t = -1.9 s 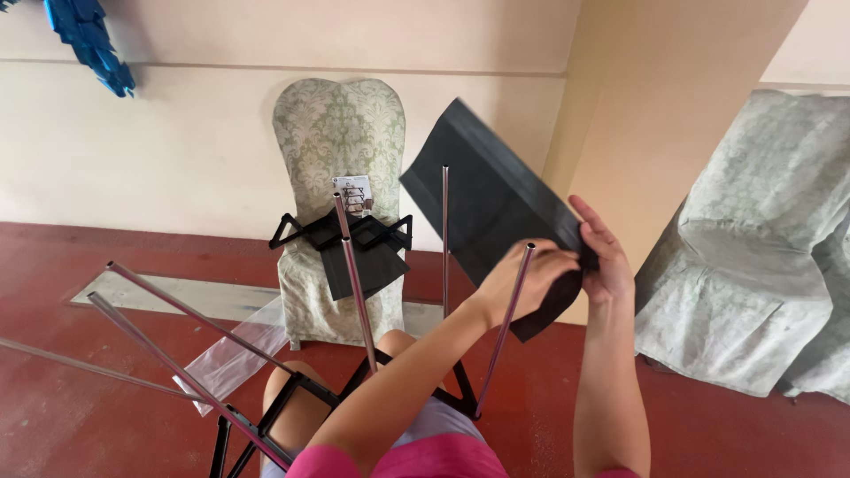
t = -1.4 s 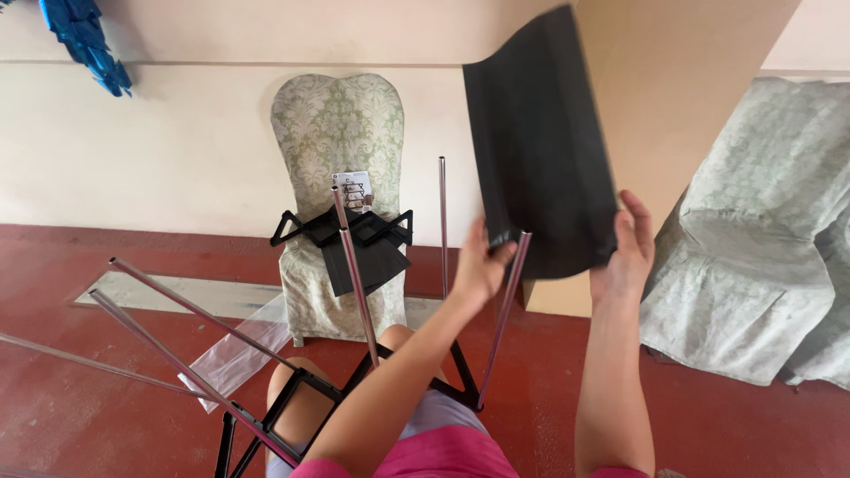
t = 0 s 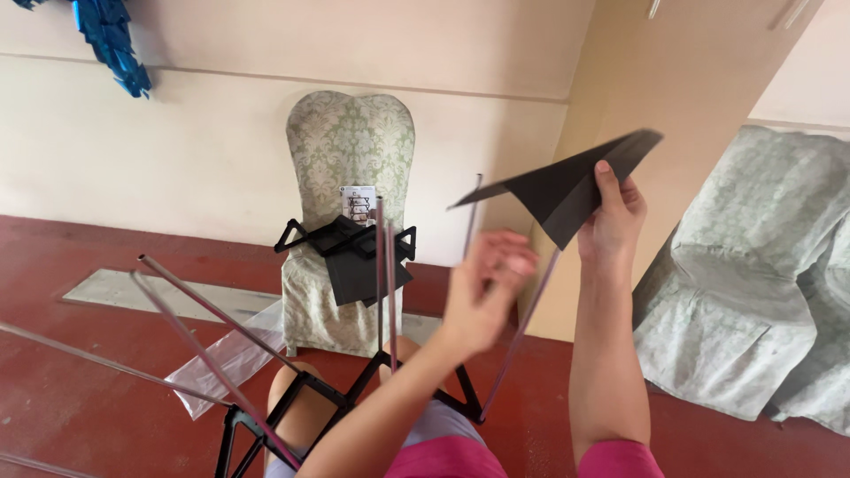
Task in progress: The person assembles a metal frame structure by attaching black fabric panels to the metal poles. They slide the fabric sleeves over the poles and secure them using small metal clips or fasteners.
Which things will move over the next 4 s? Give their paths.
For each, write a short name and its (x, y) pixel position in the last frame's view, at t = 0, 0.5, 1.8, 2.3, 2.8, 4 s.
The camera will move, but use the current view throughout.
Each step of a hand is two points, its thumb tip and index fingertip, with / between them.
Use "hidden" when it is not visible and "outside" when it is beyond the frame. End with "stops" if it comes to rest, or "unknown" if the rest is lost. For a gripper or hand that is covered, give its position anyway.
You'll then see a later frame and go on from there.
black fabric panel: (564, 186) (555, 205) (534, 252) (473, 270) (487, 264) (558, 226)
left hand: (522, 267)/(520, 245) (551, 264)/(555, 248) (560, 262)/(559, 268) (561, 269)/(558, 273) (557, 278)/(557, 279) (547, 237)/(544, 235)
right hand: (606, 165)/(603, 158) (616, 183)/(608, 174) (568, 276)/(576, 250) (564, 282)/(575, 260) (557, 289)/(572, 265) (579, 235)/(569, 236)

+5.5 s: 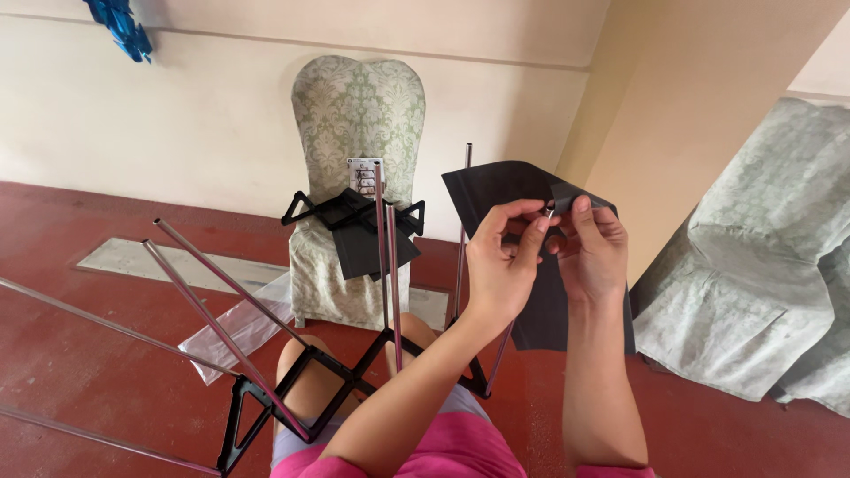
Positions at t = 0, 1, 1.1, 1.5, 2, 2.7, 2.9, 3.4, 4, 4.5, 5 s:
black fabric panel: (538, 252) (567, 197) (566, 198) (574, 172) (565, 178) (626, 88) (623, 85) (625, 116) (643, 190) (655, 194) (667, 201)
left hand: (545, 220)/(541, 207) (511, 216)/(519, 214) (494, 193)/(516, 193) (519, 170)/(541, 161) (516, 151)/(551, 148) (557, 258)/(559, 231) (562, 275)/(567, 249) (546, 209)/(550, 206) (526, 194)/(536, 195) (515, 185)/(520, 172) (536, 192)/(541, 178)
right hand: (586, 201)/(575, 210) (565, 209)/(570, 214) (558, 213)/(567, 216) (554, 231)/(571, 210) (686, 209)/(617, 191) (650, 114)/(660, 67) (638, 132)/(645, 87) (626, 135)/(610, 118) (600, 180)/(560, 177) (605, 184)/(573, 183) (611, 195)/(586, 179)

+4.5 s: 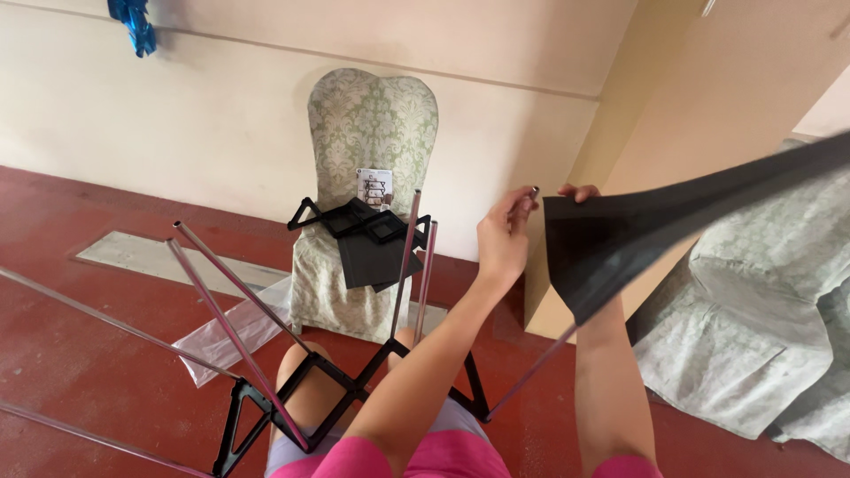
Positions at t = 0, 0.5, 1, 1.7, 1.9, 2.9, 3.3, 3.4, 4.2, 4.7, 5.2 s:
black fabric panel: (664, 219) (675, 227) (680, 232) (680, 219) (682, 212) (685, 225) (686, 214) (714, 189) (703, 182) (663, 248) (644, 243)
left hand: (526, 201)/(532, 189) (547, 209)/(552, 196) (551, 213)/(556, 199) (552, 208)/(556, 205) (551, 209)/(555, 206) (551, 211)/(552, 216) (546, 205)/(547, 214) (550, 204)/(551, 212) (550, 207)/(557, 210) (561, 215)/(558, 213) (550, 213)/(557, 205)
right hand: (616, 207)/(583, 203) (620, 217)/(596, 200) (616, 221)/(598, 204) (595, 217)/(588, 211) (591, 218)/(586, 212) (610, 220)/(591, 208) (750, 257)/(752, 217) (647, 234)/(647, 210) (572, 214)/(550, 209) (569, 208)/(568, 205) (575, 200)/(567, 194)

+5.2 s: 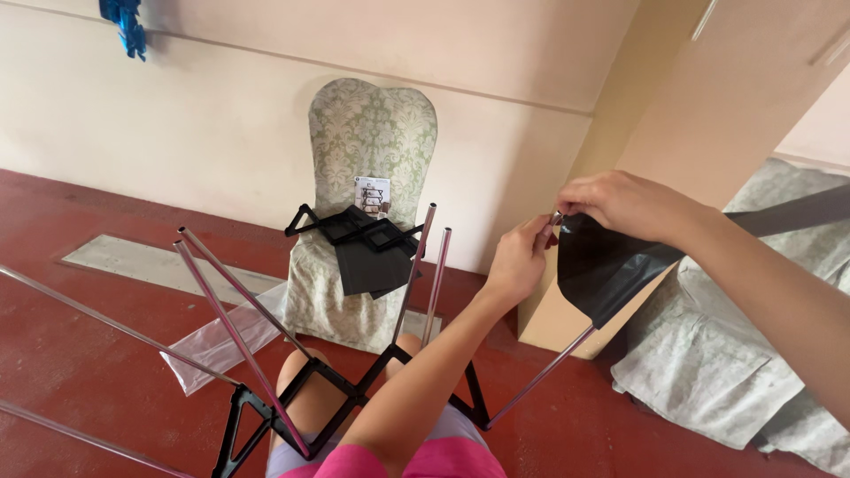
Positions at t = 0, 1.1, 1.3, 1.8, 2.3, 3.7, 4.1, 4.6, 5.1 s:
black fabric panel: (637, 255) (672, 227) (703, 159) (709, 153) (712, 164) (681, 173) (693, 158) (690, 161) (678, 148)
left hand: (548, 226)/(555, 218) (545, 231)/(555, 227) (540, 238)/(554, 229) (549, 226)/(556, 225) (556, 213)/(564, 216) (543, 209)/(554, 215) (537, 207)/(550, 210) (536, 204)/(554, 207) (527, 201)/(542, 209)
right hand: (572, 213)/(565, 207) (566, 211)/(565, 212) (563, 210)/(563, 211) (562, 210)/(560, 206) (555, 213)/(557, 202) (570, 280)/(589, 274) (567, 285)/(597, 266) (569, 278)/(596, 262) (582, 269)/(593, 259)

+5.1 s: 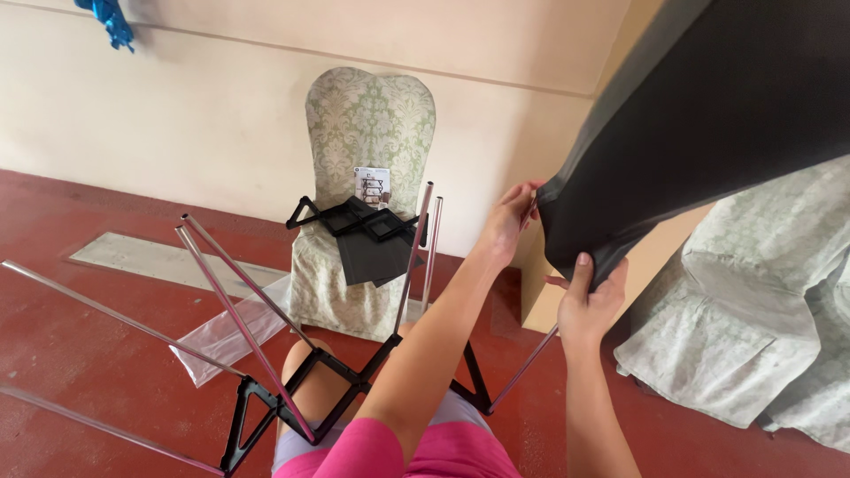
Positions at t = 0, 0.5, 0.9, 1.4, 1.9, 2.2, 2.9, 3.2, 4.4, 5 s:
black fabric panel: (684, 126) (682, 128) (658, 120) (635, 156) (582, 214) (580, 221) (539, 297) (534, 294) (511, 291) (520, 300)
left hand: (528, 187)/(544, 194) (535, 190)/(544, 201) (527, 199)/(538, 214) (499, 243)/(509, 250) (479, 251)/(484, 249) (487, 238)/(503, 243) (467, 289)/(481, 302) (465, 289)/(480, 302) (460, 283)/(476, 289) (456, 312)/(451, 306)
right hand: (584, 255)/(596, 244) (585, 254)/(601, 236) (602, 264)/(594, 255) (559, 314)/(557, 306) (514, 362)/(509, 349) (530, 337)/(534, 330) (496, 393)/(498, 394) (492, 391)/(494, 388) (499, 364)/(492, 358) (482, 302)/(469, 292)

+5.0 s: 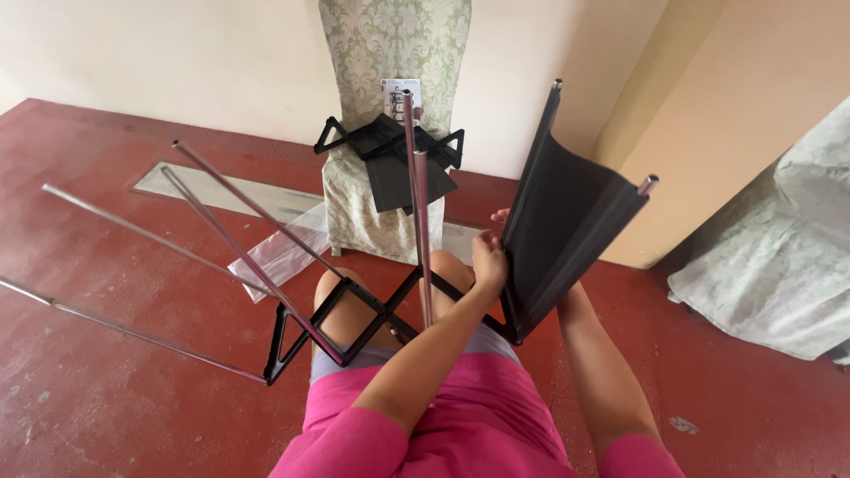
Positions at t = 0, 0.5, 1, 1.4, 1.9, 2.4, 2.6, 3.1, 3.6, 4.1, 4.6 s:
black fabric panel: (564, 226) (558, 218) (565, 201) stops
black lattice frame with metal poles: (386, 311) (386, 311) (370, 315) (376, 309) (393, 331) (396, 318) (392, 311) (364, 290) (375, 316) stops
black fabric panel: (398, 177) (398, 177) (398, 177) (398, 177) (407, 190) (387, 163) (384, 157) (381, 148) (401, 194) (398, 93) (427, 68)
left hand: (493, 239)/(489, 233) (476, 270)/(457, 235) (434, 255)/(438, 238) (446, 271)/(450, 257) (470, 300)/(471, 291) (469, 295)/(469, 288) (458, 279)/(455, 270) (409, 207)/(414, 199) (393, 129)/(387, 95) (380, 64)/(384, 65) (380, 84)/(380, 79)
right hand: (520, 227)/(506, 217) (555, 215)/(534, 203) (540, 265)/(547, 250) (430, 207)/(427, 204) (406, 252)/(395, 238) (395, 164)/(392, 160) (404, 147)/(402, 144) (436, 124)/(432, 100) (434, 127)/(407, 108) (445, 142)/(499, 113) (462, 145)/(464, 149)

